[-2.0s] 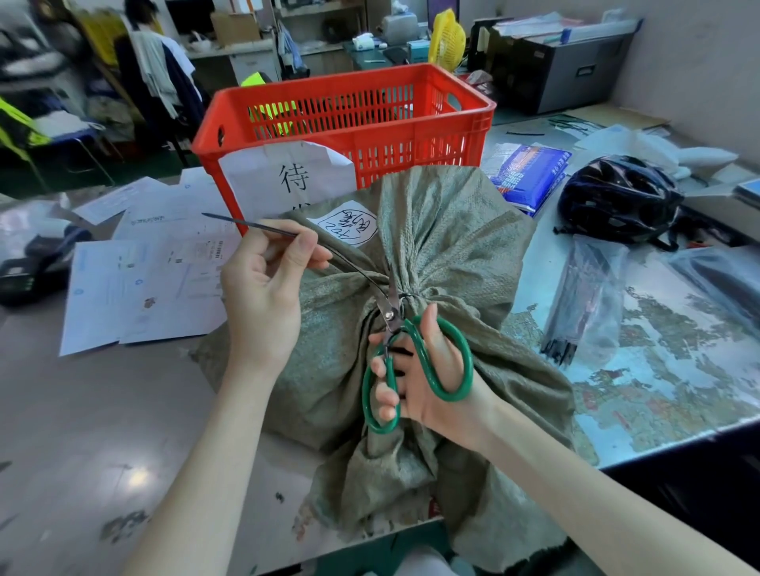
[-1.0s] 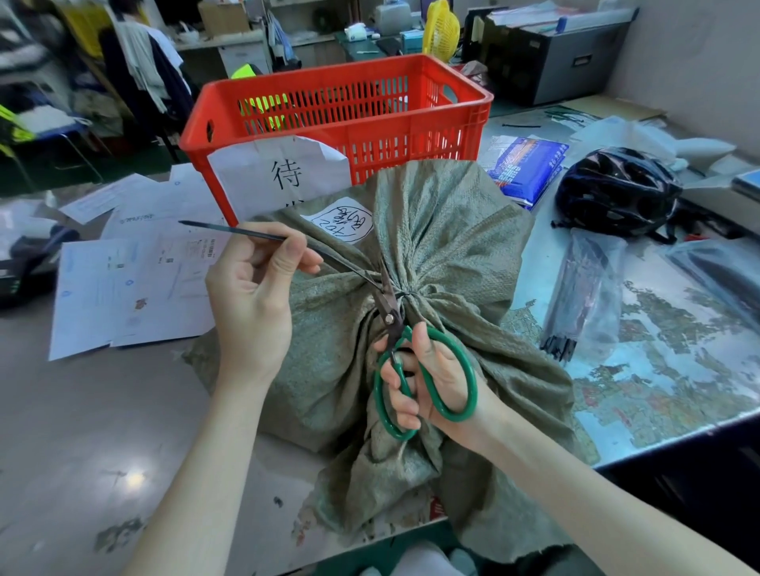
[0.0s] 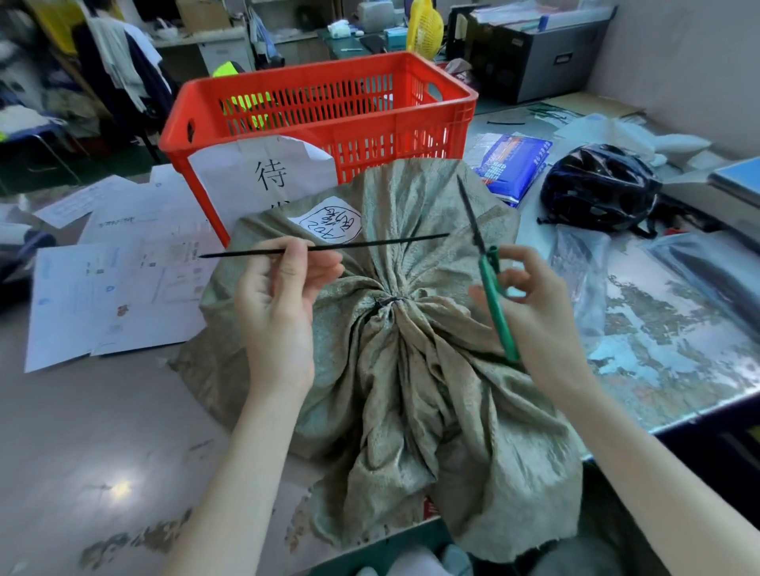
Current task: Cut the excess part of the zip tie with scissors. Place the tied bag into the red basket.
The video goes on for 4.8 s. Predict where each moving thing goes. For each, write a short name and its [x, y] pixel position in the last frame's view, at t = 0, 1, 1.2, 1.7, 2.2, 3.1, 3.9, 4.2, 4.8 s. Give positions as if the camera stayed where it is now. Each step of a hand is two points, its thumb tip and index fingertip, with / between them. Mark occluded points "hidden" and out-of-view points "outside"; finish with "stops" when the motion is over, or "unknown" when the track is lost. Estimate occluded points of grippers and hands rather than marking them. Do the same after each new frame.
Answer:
green-handled scissors: [489, 267] [572, 344] [570, 345] [565, 349] stops
black zip tie tail: [325, 247] [391, 290] [396, 291] [390, 298] [273, 388] outside outside hidden hidden
left hand: [296, 246]/[310, 250] [371, 291]/[384, 287] [377, 291]/[389, 289] [378, 293]/[392, 291] [190, 382]/[211, 385] outside outside outside outside
right hand: [468, 287]/[481, 262] [567, 358]/[574, 354] [572, 346]/[573, 348] [434, 282]/[427, 284] [311, 393]/[315, 399] outside outside outside [163, 529]/[154, 530]

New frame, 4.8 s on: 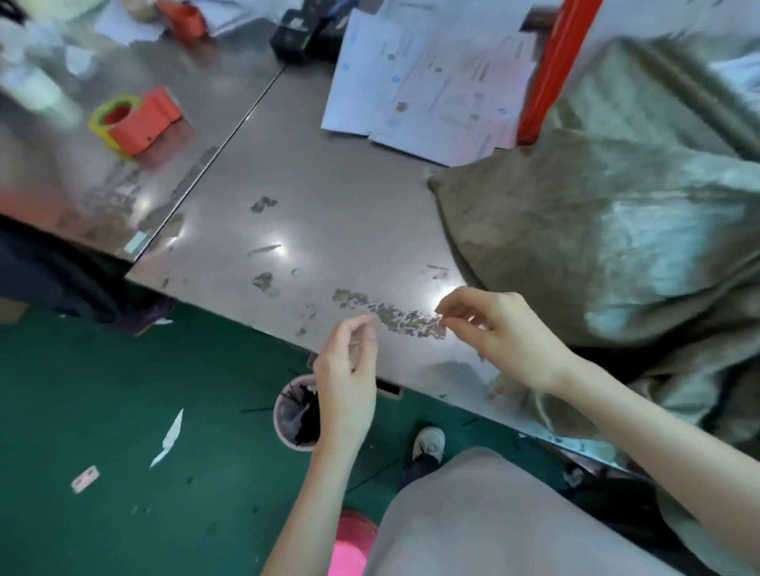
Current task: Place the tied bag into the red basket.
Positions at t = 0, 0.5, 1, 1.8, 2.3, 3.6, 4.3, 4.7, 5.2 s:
gray-green woven sack: [641, 243] [641, 243] [641, 243] [689, 277] [695, 284] outside outside outside outside
left hand: [369, 331]/[376, 320] [641, 285]/[647, 268] outside outside outside unknown
right hand: [446, 319]/[435, 315] outside outside outside outside unknown

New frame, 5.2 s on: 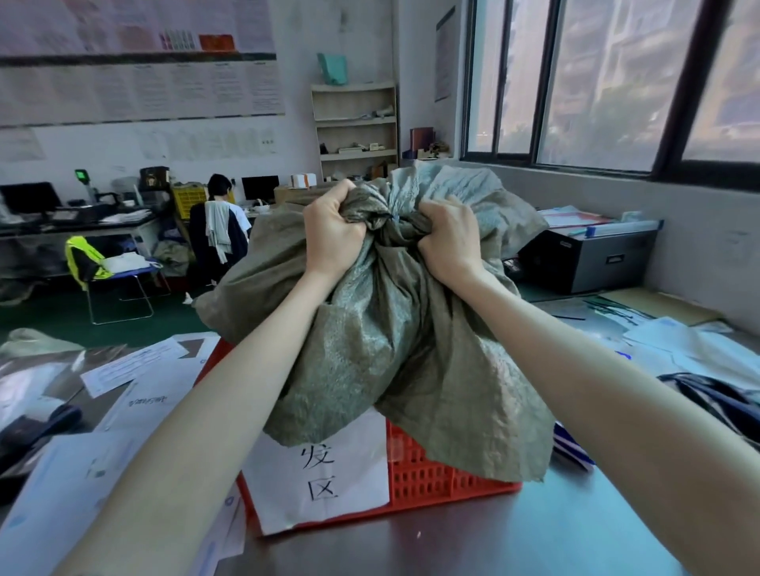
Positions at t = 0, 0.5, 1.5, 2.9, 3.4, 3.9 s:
gray-green woven sack: [389, 291] [396, 308] [400, 394] [381, 350] [381, 344] [393, 354]
left hand: [354, 224]/[361, 217] [363, 253]/[371, 240] [365, 355]/[355, 361] [360, 332]/[373, 321] [389, 359]/[374, 364] [361, 354]/[375, 357]
right hand: [439, 240]/[431, 231] [451, 252]/[443, 254] [429, 343]/[427, 343] [409, 351]/[398, 321] [418, 351]/[425, 370] [446, 362]/[438, 368]

